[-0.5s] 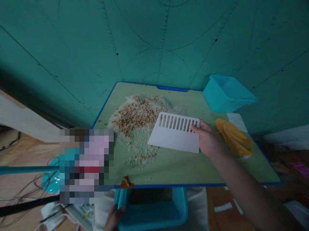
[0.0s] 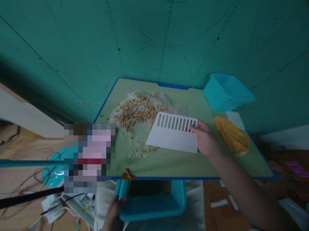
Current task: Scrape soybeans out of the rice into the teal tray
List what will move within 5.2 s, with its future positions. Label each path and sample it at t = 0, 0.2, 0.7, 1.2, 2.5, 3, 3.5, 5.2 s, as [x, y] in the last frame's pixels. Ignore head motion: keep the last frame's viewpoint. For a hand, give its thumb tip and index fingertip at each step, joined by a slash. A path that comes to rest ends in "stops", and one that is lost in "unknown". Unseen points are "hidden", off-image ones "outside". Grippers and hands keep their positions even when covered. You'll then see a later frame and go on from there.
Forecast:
white slotted plastic scraper: [174, 133] [172, 134] [169, 136] [168, 134] [169, 138] [172, 141] [170, 145] [177, 156]
left hand: [130, 193]/[122, 193] [130, 193]/[122, 190] [127, 193]/[125, 191] [126, 192]/[122, 192] [124, 190]/[123, 190] [125, 190]/[122, 195] [125, 190]/[121, 192] [124, 195]/[123, 191]
right hand: [188, 125]/[188, 122] [186, 127]/[186, 123] [181, 128]/[181, 124] [180, 126]/[180, 122] [182, 129]/[182, 125] [186, 131]/[186, 129] [185, 136]/[185, 133] [193, 146]/[193, 141]

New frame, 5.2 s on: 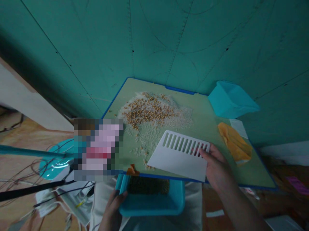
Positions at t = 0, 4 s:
white slotted plastic scraper: [182, 156] [180, 174]
left hand: [125, 191]/[124, 188] [125, 185]/[126, 181]
right hand: [198, 148]/[198, 143] [199, 177]/[202, 171]

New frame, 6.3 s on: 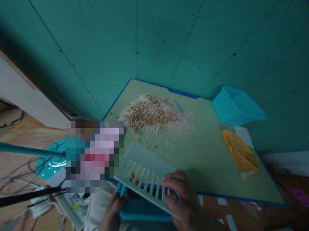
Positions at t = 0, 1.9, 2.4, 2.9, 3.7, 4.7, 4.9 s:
white slotted plastic scraper: [147, 178] [193, 115] [182, 119] [183, 122] [182, 129] [181, 129] [180, 132]
teal tray with beans: [146, 207] hidden hidden [155, 198] [158, 200] [155, 200] [153, 200]
right hand: [169, 198]/[163, 205] [215, 113]/[217, 113] [202, 115]/[203, 115] [204, 121]/[204, 122] [205, 129]/[205, 130] [203, 128]/[203, 130] [203, 131]/[202, 132]

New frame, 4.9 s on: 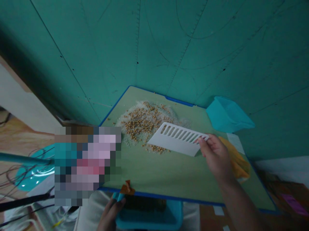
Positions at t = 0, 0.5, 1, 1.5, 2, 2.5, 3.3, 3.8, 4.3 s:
white slotted plastic scraper: [177, 139] [177, 143] [176, 146] [173, 151] [173, 156] [173, 159] [165, 176] [171, 202] [191, 166]
teal tray with beans: [149, 212] [151, 210] [151, 213] [151, 214] [153, 213] [154, 215] [158, 218] [158, 222] [156, 218]
left hand: [124, 198]/[119, 195] [124, 196]/[120, 196] [125, 194]/[122, 196] [125, 193]/[125, 190] [127, 195]/[124, 190] [128, 194]/[127, 192] [133, 195]/[132, 193] [126, 202]/[127, 199] [129, 202]/[130, 196]
right hand: [198, 138]/[198, 140] [199, 140]/[197, 144] [198, 144]/[196, 146] [196, 146]/[195, 149] [195, 151]/[194, 156] [193, 152]/[193, 157] [187, 185]/[183, 181] [195, 203]/[186, 199] [205, 176]/[202, 176]

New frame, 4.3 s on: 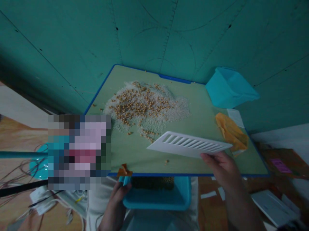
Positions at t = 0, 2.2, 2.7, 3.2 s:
white slotted plastic scraper: [187, 145] [174, 127] [172, 133] [170, 136]
teal tray with beans: [156, 192] [145, 187] [148, 186] [151, 184]
left hand: [129, 182]/[130, 177] [117, 178]/[117, 178] unknown
right hand: [201, 153]/[198, 153] [187, 137]/[184, 135] [188, 140]/[183, 139] [187, 143]/[182, 142]

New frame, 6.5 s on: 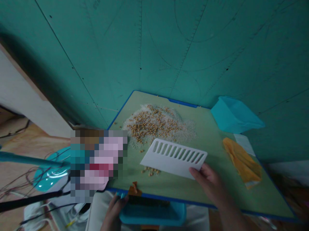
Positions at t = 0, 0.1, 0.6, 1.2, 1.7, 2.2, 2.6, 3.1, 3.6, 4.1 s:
white slotted plastic scraper: [173, 158] [172, 161] [171, 167] [172, 173] [175, 180] [178, 189] [181, 176] [190, 152] [176, 141] [158, 129]
right hand: [190, 167]/[186, 164] [189, 169]/[184, 166] [190, 174]/[185, 172] [191, 178]/[187, 176] [194, 185]/[189, 182] [199, 190]/[193, 188] [199, 186]/[194, 183] [201, 168]/[199, 164] [190, 155]/[187, 149] [172, 135]/[170, 130]

